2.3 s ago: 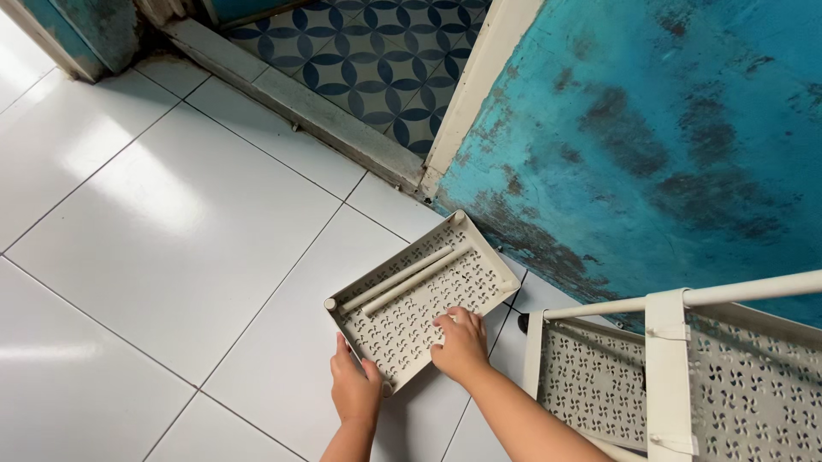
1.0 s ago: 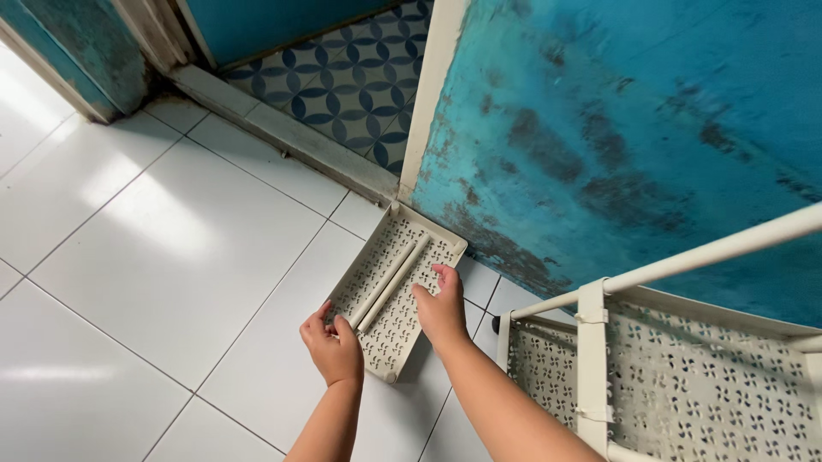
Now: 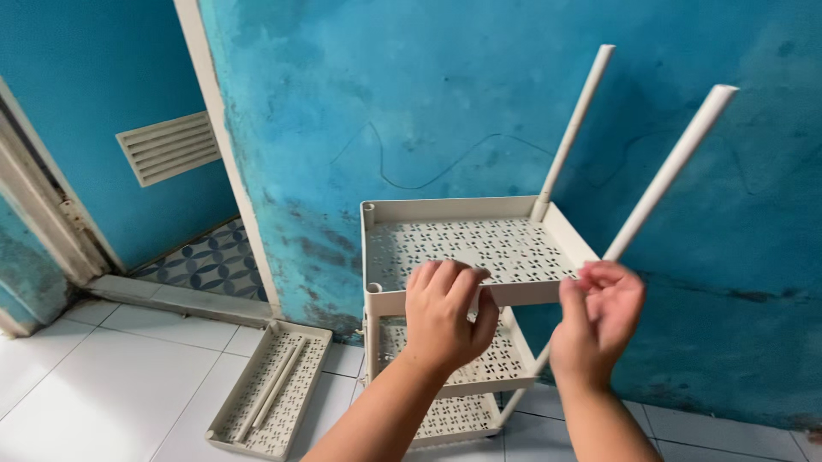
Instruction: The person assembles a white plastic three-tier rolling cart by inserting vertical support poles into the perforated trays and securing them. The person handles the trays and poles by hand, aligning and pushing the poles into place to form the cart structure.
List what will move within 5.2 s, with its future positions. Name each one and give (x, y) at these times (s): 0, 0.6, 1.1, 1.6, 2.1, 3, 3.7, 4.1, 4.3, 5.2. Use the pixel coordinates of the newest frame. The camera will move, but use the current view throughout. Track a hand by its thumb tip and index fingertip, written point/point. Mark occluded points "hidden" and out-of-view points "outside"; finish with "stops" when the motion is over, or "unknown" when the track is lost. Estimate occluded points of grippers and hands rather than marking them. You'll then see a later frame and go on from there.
white plastic support pole: (669, 173) (664, 191) (562, 209) (569, 212) (568, 209) (601, 198) (548, 253) (411, 301) (340, 326) (287, 418)
white tiered rolling cart: (456, 327) (450, 332) (419, 333) (419, 338) (419, 332) (415, 329) (417, 325) (434, 338) stops
white perforated plastic tray: (469, 249) (465, 255) (431, 248) (425, 249) (426, 244) (421, 246) (429, 242) (445, 252) stops
left hand: (480, 291)/(482, 277) (481, 267)/(458, 292) (467, 270)/(452, 282) (460, 272)/(447, 294) (460, 274)/(446, 294) (460, 271)/(447, 295) (482, 263)/(473, 283) (349, 301)/(351, 293) (303, 329)/(310, 322) (256, 427)/(257, 424)
right hand: (567, 283)/(598, 270) (590, 260)/(583, 266) (517, 278)/(504, 294) (514, 248)/(517, 286) (521, 280)/(537, 298) (532, 254)/(556, 274) (522, 261)/(527, 280) (417, 320)/(402, 324) (361, 331)/(337, 344) (292, 423)/(292, 428)

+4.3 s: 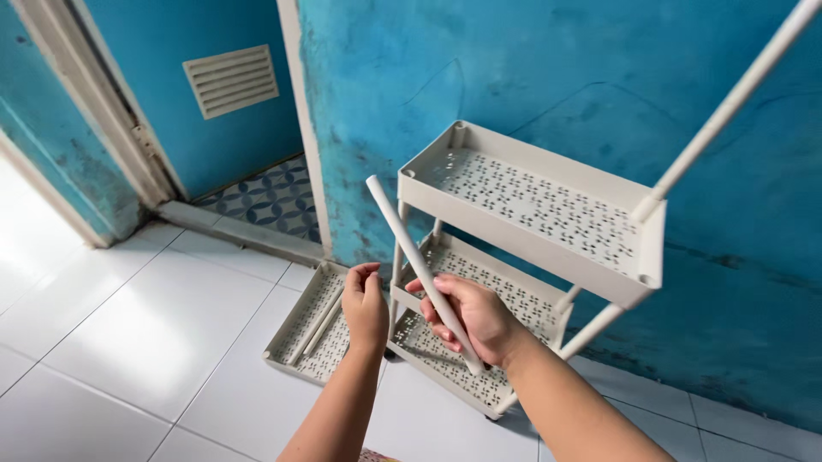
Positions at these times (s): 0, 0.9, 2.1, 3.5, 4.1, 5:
white plastic support pole: (424, 273) (340, 360) (323, 337) stops
white plastic support pole: (735, 99) (735, 99) (735, 99) (735, 99) (756, 130) (788, 135)
white tiered rolling cart: (495, 289) (495, 289) (495, 289) (495, 289) (464, 321) (469, 326)
white perforated plastic tray: (533, 209) (533, 209) (533, 209) (533, 209) (500, 226) (511, 229)
left hand: (372, 275)/(378, 269) (307, 361)/(308, 359) (295, 357)/(298, 356) (604, 223)/(593, 191) (581, 285)/(565, 223) (596, 291)/(580, 232)
right hand: (442, 282)/(415, 292) (340, 362)/(340, 367) (330, 351)/(335, 343) (698, 179)/(759, 152) (671, 157)/(674, 182) (679, 173)/(690, 186)

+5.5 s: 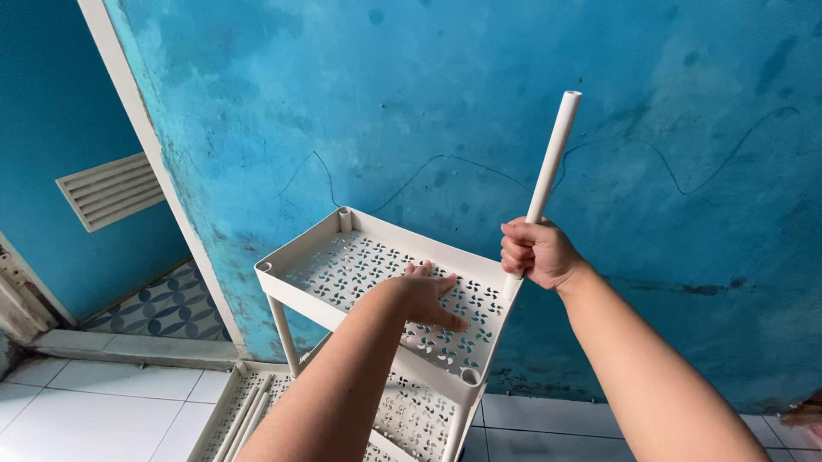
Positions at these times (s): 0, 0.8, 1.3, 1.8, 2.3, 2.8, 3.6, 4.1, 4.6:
white tiered rolling cart: (392, 385) (407, 375) (410, 373) stops
right hand: (503, 224)/(533, 241) (493, 207)/(513, 214) (507, 215)/(535, 230) (484, 215)/(511, 213) (510, 216)/(534, 229) (514, 198)/(514, 214) (515, 211)/(517, 219) (492, 196)/(512, 215) (519, 200)/(536, 224)

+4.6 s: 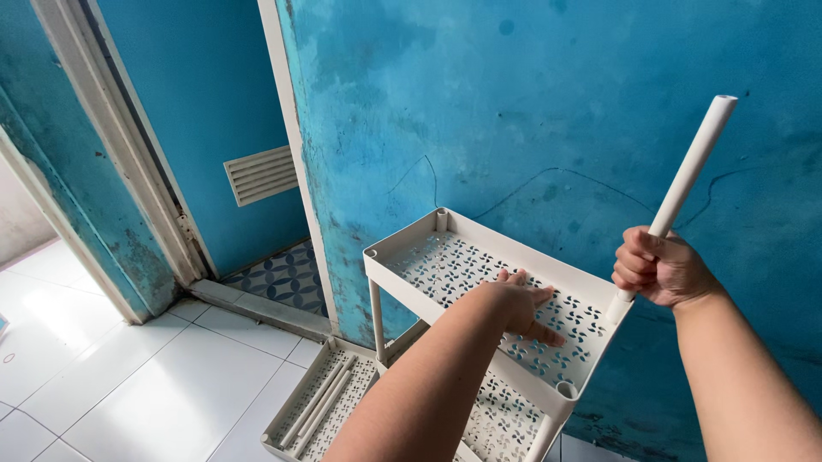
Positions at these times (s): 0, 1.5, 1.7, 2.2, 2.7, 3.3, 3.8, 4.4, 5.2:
white plastic support pole: (676, 199) (684, 195) (680, 197) (710, 200) (770, 217) (668, 221) (306, 303) (334, 416) (345, 396)
white perforated plastic tray: (492, 298) (496, 294) (498, 294) (497, 294) (499, 295) (504, 283) stops
left hand: (565, 346)/(552, 288) (566, 344)/(554, 287) (567, 343)/(555, 287) (568, 342)/(556, 287) (568, 344)/(556, 288) (537, 239)/(530, 217) (278, 329)/(283, 323) (278, 418)/(280, 414) (296, 429)/(285, 407)
right hand: (642, 226)/(659, 255) (635, 243)/(655, 255) (633, 248)/(646, 257) (658, 234)/(650, 243) (762, 208)/(744, 227) (648, 239)/(634, 250) (310, 343)/(307, 331) (338, 422)/(341, 428) (344, 404)/(349, 413)

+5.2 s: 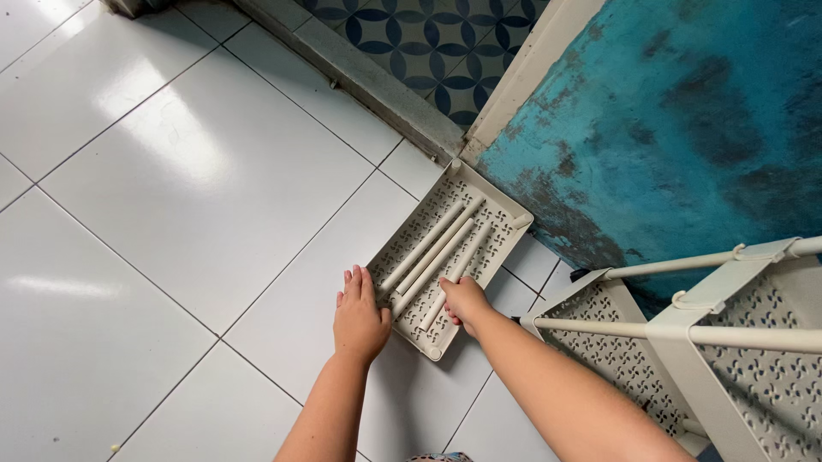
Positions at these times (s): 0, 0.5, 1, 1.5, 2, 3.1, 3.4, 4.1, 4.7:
white plastic support pole: (455, 276) (431, 279) stops
white tiered rolling cart: (706, 359) (706, 359) (706, 359) (706, 359) (706, 359) (705, 301) (667, 278) (684, 290) (705, 314)
left hand: (378, 308)/(362, 268) (379, 312)/(366, 268) (463, 311)/(454, 254) unknown
right hand: (442, 279)/(446, 291) (432, 295)/(443, 282) (515, 326)/(513, 306) unknown

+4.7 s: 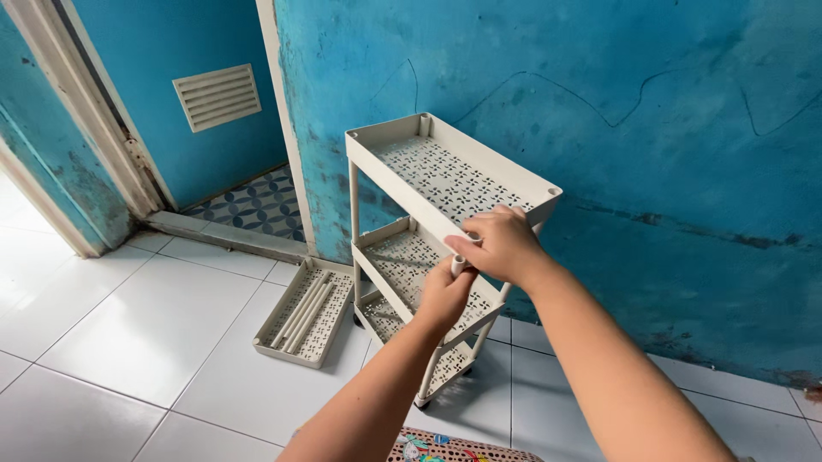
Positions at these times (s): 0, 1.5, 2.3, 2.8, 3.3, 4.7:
white tiered rolling cart: (430, 269) (480, 271) (476, 272) (471, 268) (471, 270) (477, 272)
white perforated plastic tray: (450, 180) (514, 181) (521, 181) stops
left hand: (477, 268)/(476, 269) (408, 203)/(412, 209) (410, 191)/(407, 201) (415, 202)/(415, 207) (416, 206)/(418, 209) (415, 201)/(402, 204)
right hand: (452, 242)/(466, 240) (380, 185)/(412, 194) stops

